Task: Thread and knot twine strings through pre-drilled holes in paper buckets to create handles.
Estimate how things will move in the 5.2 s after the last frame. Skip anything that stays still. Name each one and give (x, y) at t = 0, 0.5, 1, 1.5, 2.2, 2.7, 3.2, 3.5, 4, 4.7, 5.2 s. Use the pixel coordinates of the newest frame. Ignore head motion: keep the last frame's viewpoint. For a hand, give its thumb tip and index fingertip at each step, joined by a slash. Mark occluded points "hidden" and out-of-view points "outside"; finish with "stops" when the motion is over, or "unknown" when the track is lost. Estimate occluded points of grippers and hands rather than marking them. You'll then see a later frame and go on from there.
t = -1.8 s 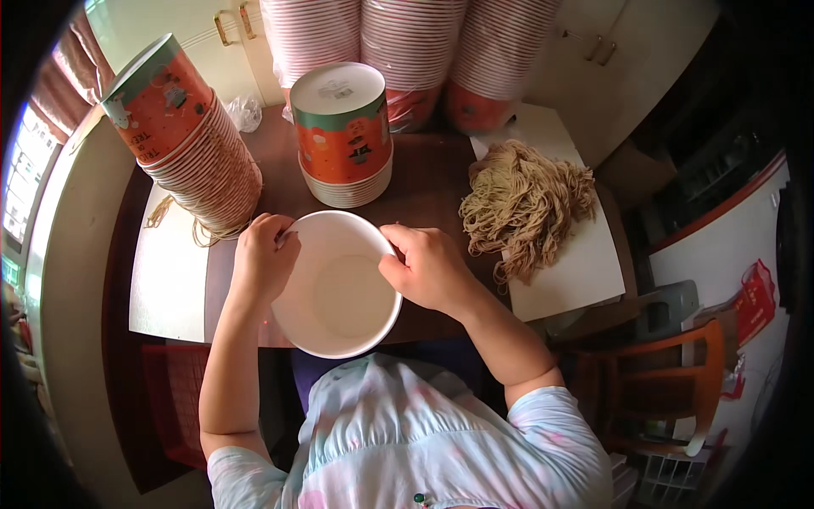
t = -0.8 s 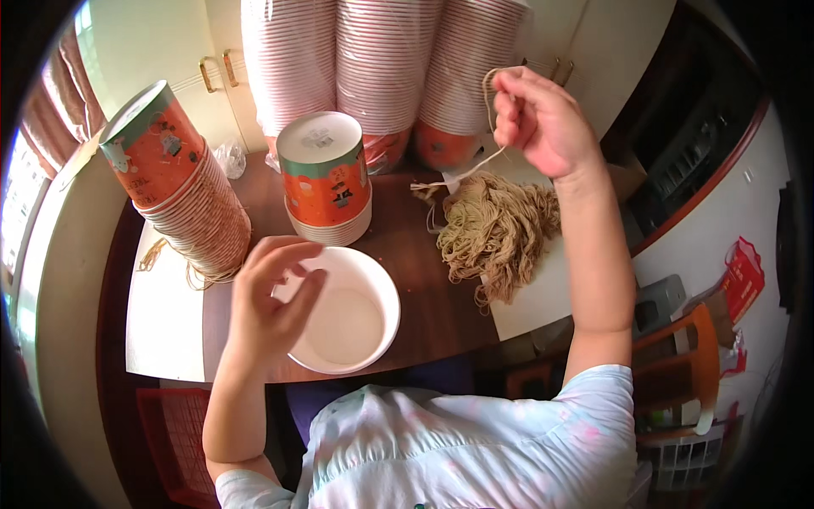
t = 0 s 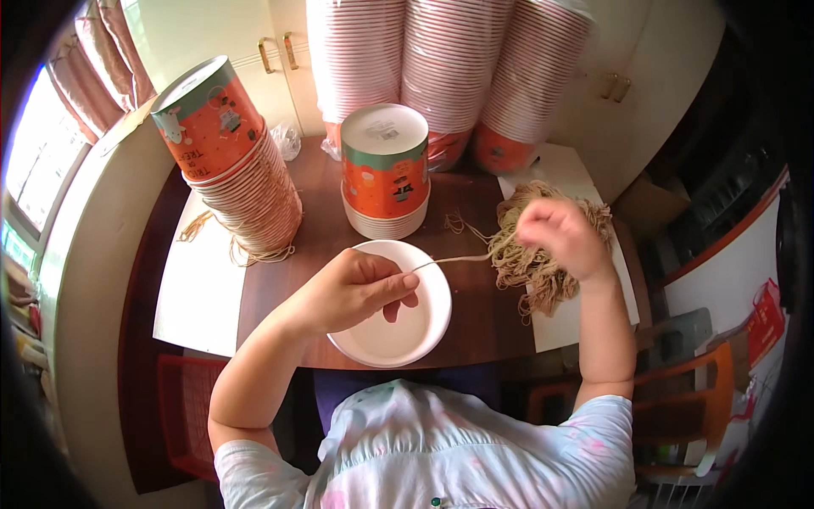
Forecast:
paper bucket with white interior: (392, 312) (392, 312) (392, 312) (404, 310) (408, 306) (412, 312) (388, 266) (372, 257) (365, 260) stops
piece of tan twine: (463, 258) (414, 289) (370, 268) (437, 260) (435, 259) (437, 264) (387, 301) (379, 304) (427, 346) (368, 363) (360, 355)
left hand: (418, 280)/(412, 305) (404, 284)/(403, 308) (357, 261)/(357, 268) (338, 291)/(347, 282) (339, 288)/(348, 280) (345, 297)/(354, 289) (335, 308)/(342, 307) (340, 318)/(344, 319) (356, 342)/(359, 321) (344, 337)/(347, 329) (351, 337)/(348, 331)
right hand: (521, 232)/(519, 235) (400, 304)/(389, 275) (381, 272)/(380, 264) (367, 278)/(371, 284) (363, 284)/(366, 284) (361, 289)/(361, 290) (411, 326)/(426, 305) (403, 308)/(404, 297) (359, 359)/(346, 351) (362, 323)/(363, 318) (367, 326)/(366, 320)

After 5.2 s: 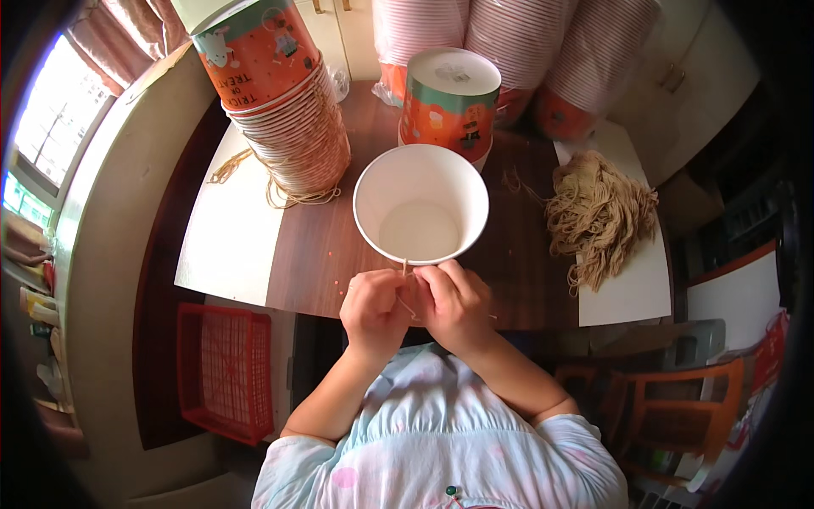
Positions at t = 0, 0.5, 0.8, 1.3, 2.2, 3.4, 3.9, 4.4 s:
paper bucket with white interior: (420, 206) (376, 202) (366, 203) (365, 205) (356, 206) (355, 211) (364, 210) (373, 203)
piece of tan twine: (411, 309) (395, 306) (395, 307) (393, 308) (386, 310) (396, 304) stops
left hand: (403, 289)/(402, 282) (382, 273)/(378, 268) (379, 274)/(376, 268) (382, 275)/(377, 269) (374, 279)/(368, 275) (371, 292)/(376, 281) (365, 288)/(366, 278) (366, 285)/(372, 277)
right hand: (421, 278)/(423, 271) (397, 272)/(388, 266) (408, 268)/(403, 266) (407, 276)/(404, 257) (386, 268)/(381, 270) (393, 266)/(385, 269) (403, 265)/(399, 266) (414, 262)/(423, 261)

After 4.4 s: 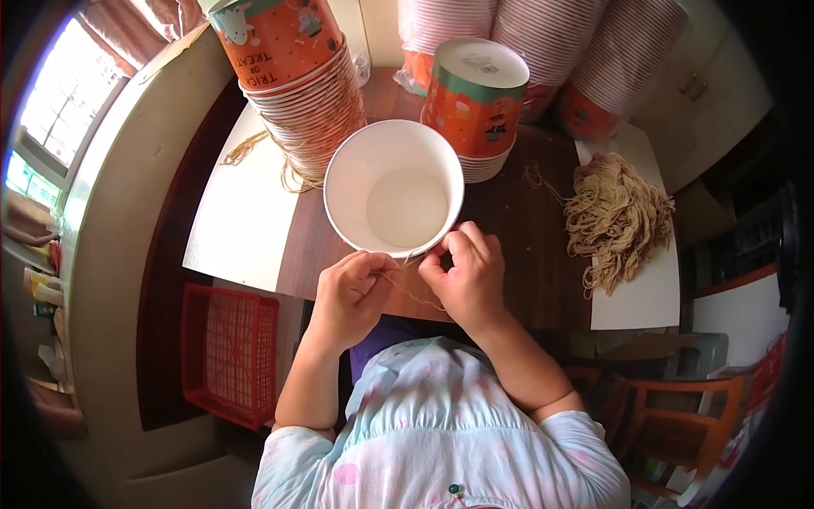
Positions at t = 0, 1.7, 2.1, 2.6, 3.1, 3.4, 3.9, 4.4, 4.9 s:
paper bucket with white interior: (394, 190) (467, 242) (467, 242) (456, 232) (439, 252) (442, 253) (441, 258) (444, 258) (496, 244)
piece of tan twine: (413, 296) (448, 275) (476, 279) (486, 239) (481, 276) (486, 271) (477, 277) (479, 273) (464, 223)
left hand: (382, 274)/(389, 267) (428, 184)/(428, 188) (448, 207)/(447, 203) (401, 201)/(389, 179) (404, 191)/(395, 190) (406, 194)/(406, 185) (409, 189)/(399, 187) (407, 198)/(414, 185) (429, 228)/(434, 216)
right hand: (433, 253)/(443, 253) (478, 178)/(458, 179) (434, 178)/(427, 186) (455, 169)/(456, 178) (469, 206)/(470, 207) (474, 202)/(476, 204) (472, 211)/(476, 212) (473, 209)/(479, 209) (475, 221)/(478, 217)

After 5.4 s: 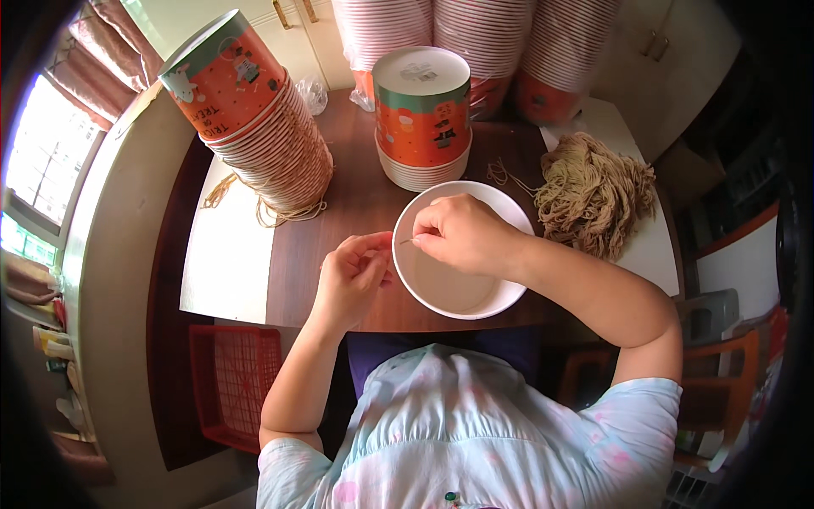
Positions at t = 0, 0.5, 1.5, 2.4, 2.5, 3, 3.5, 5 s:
paper bucket with white interior: (460, 252) (463, 254) (460, 270) (454, 265) (454, 268) (440, 237) (396, 213) (370, 216)
piece of tan twine: (410, 241) (403, 248) (412, 276) (488, 248) (489, 250) (412, 301) (396, 219) (367, 219)
left hand: (383, 251)/(391, 240) (385, 260)/(389, 257) (396, 292)/(396, 292) (395, 310)/(392, 300) (393, 312)/(388, 303) (401, 308)/(397, 302) (389, 286)/(382, 284) (375, 296)/(376, 287)
right hand: (422, 240)/(426, 243) (411, 251)/(410, 242) (423, 225)/(413, 211) (418, 301)/(414, 295) (420, 305)/(420, 301) (435, 322)/(436, 319) (407, 288)/(402, 274) (401, 274)/(391, 276)

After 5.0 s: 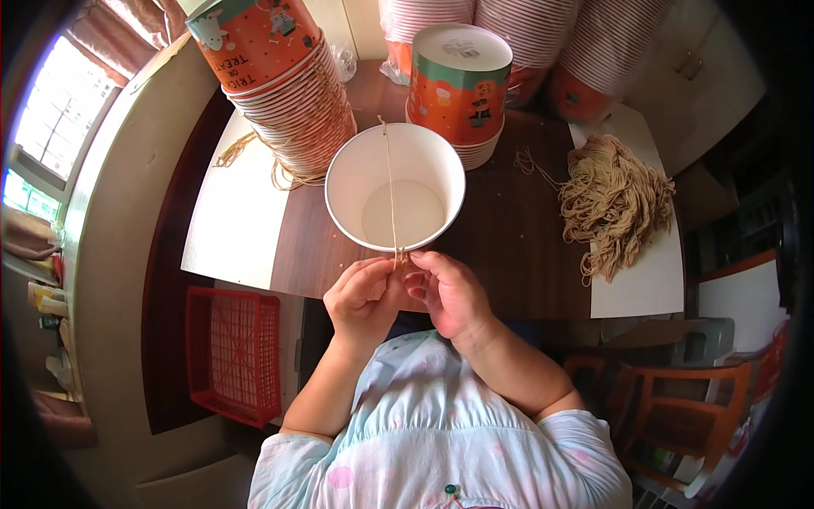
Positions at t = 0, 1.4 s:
paper bucket with white interior: (396, 187) (373, 190)
piece of tan twine: (390, 191) (361, 196)
right hand: (419, 252)/(408, 253) (420, 261)/(425, 244)

